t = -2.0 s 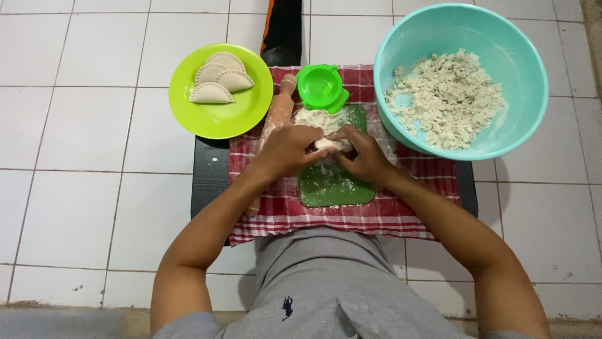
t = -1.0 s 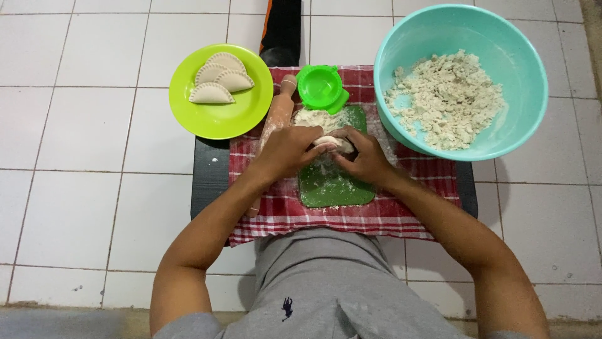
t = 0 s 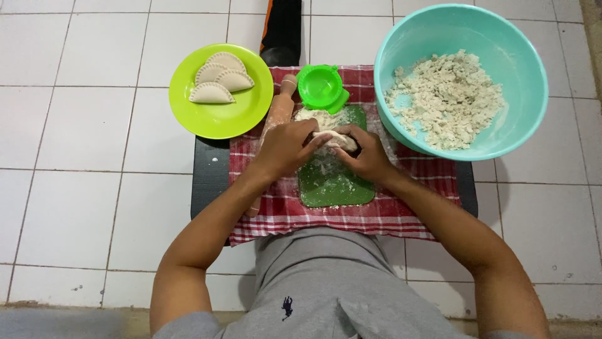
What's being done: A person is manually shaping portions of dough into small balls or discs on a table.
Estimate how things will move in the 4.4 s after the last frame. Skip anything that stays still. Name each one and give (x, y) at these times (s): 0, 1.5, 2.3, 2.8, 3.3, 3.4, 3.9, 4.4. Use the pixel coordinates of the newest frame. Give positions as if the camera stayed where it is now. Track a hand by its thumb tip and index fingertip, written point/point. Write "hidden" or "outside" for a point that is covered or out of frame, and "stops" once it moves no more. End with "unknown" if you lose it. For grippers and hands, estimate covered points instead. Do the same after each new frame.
left hand: (327, 134)/(315, 136) (322, 129)/(314, 134) (317, 120)/(311, 128) (316, 120)/(310, 125) (318, 122)/(309, 128) (317, 121)/(309, 128) (315, 119)/(309, 126) (320, 122)/(310, 128)

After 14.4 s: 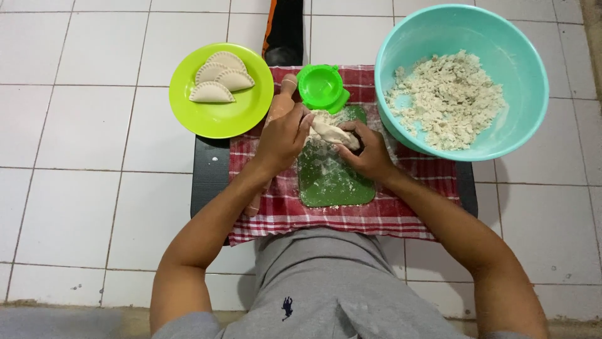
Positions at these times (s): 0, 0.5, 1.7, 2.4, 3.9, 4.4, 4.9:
left hand: (311, 113)/(308, 121) (310, 112)/(307, 122) (311, 114)/(308, 122) (313, 115)/(309, 123) (321, 124)/(316, 130) (323, 122)/(324, 123) (331, 138)/(336, 112)

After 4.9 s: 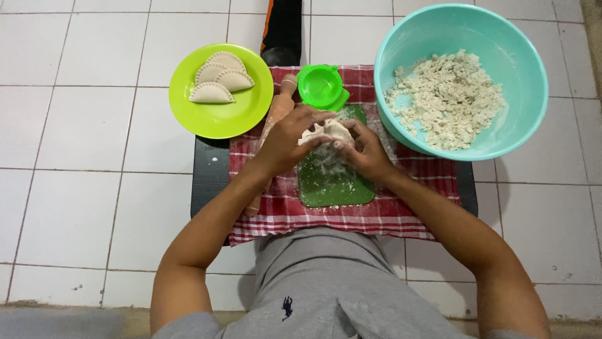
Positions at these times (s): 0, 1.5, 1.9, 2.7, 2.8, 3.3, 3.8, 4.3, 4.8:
white dough lump: (328, 133) (326, 138) (329, 149) (331, 146) (331, 144) (330, 142) (328, 147) stops
left hand: (331, 138)/(336, 112) (327, 138)/(340, 119) (330, 154)/(347, 133) (331, 171)/(344, 122) (331, 164)/(345, 123) (329, 149)/(338, 127) (336, 154)/(342, 134) (332, 164)/(346, 132) (334, 162)/(341, 122)
right hand: (336, 139)/(336, 130) (340, 128)/(322, 133) (329, 146)/(317, 143) (325, 150)/(320, 158) (324, 148)/(319, 152) (340, 134)/(324, 149) (335, 139)/(319, 157) (331, 145)/(322, 157) (331, 147)/(319, 146)

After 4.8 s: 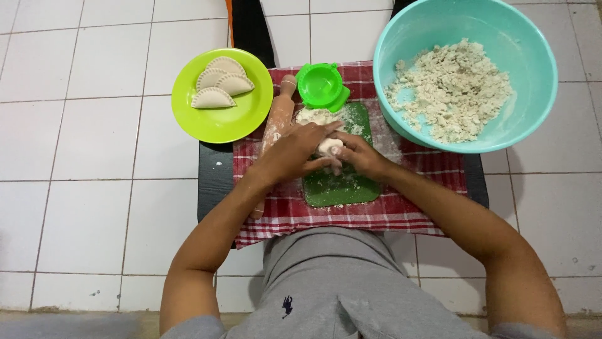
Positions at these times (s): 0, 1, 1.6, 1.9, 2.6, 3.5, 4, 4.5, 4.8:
white dough lump: (329, 148) (329, 146) (328, 146) (327, 144) (323, 147) (322, 155) (328, 160) stops
left hand: (336, 163)/(341, 123) (327, 154)/(325, 139) (335, 162)/(321, 146) (332, 154)/(323, 142) (329, 151)/(317, 143) (329, 157)/(324, 153) (333, 158)/(327, 153) (334, 165)/(325, 160) (333, 162)/(326, 158)
right hand: (332, 147)/(320, 148) (341, 140)/(320, 159) (332, 146)/(330, 160) (331, 144)/(325, 155) (328, 155)/(327, 167) (353, 160)/(331, 143) unknown

